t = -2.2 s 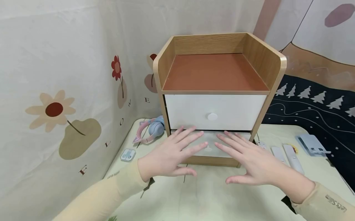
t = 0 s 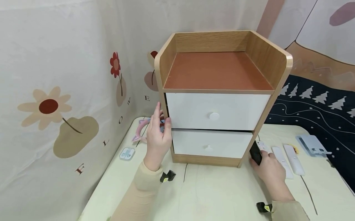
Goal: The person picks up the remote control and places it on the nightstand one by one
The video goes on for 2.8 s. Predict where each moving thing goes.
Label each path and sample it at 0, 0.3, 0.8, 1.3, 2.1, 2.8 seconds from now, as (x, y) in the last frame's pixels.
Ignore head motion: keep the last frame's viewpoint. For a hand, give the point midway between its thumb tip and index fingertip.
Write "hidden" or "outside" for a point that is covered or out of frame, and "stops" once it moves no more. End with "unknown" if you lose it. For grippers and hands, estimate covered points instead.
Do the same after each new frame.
black remote control: (256, 153) (255, 153) (255, 152) (260, 147) (306, 116) (263, 76)
right hand: (253, 156) (252, 157) (252, 157) (257, 153) (305, 127) (267, 91)

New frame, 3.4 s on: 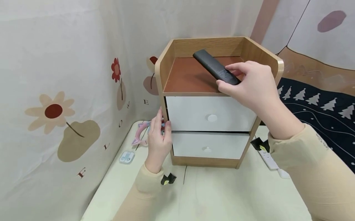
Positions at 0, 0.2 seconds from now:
black remote control: (217, 68) (208, 68)
right hand: (217, 76) (208, 73)

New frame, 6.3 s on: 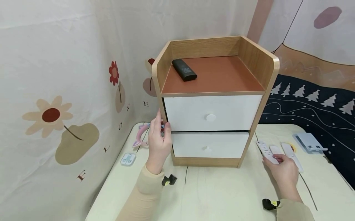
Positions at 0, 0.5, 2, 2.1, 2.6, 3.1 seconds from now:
white remote with red button: (267, 152) (271, 148) (230, 89) (220, 79) (206, 69) (203, 70)
right hand: (266, 158) (267, 151) (234, 102) (223, 87) (205, 72) (202, 71)

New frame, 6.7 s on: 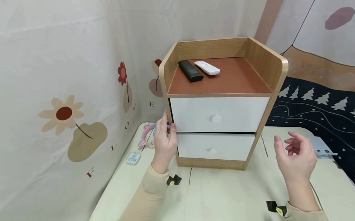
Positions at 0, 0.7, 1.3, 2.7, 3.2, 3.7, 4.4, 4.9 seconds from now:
plain white remote control: hidden (282, 156) (282, 156) (286, 161) (286, 162) (286, 161) (286, 150) (298, 123)
right hand: (281, 135) (284, 149) (288, 157) (287, 168) (287, 168) (285, 167) (284, 155) (297, 127)

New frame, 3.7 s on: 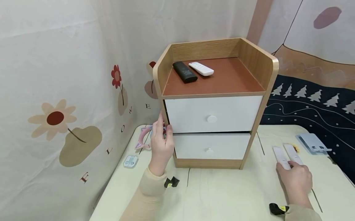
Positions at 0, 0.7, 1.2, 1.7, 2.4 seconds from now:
plain white remote control: (282, 158) (281, 148) (291, 120) (265, 95) (225, 55)
right hand: (282, 165) (280, 153) (291, 125) unknown

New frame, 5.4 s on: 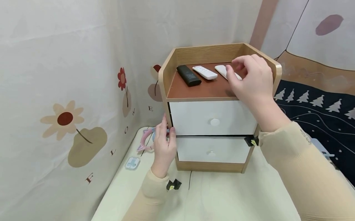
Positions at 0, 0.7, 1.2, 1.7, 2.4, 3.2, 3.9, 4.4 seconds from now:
slim white remote control: hidden (295, 163) (295, 163) (295, 163) (294, 160) (297, 163) (291, 154) (305, 130)

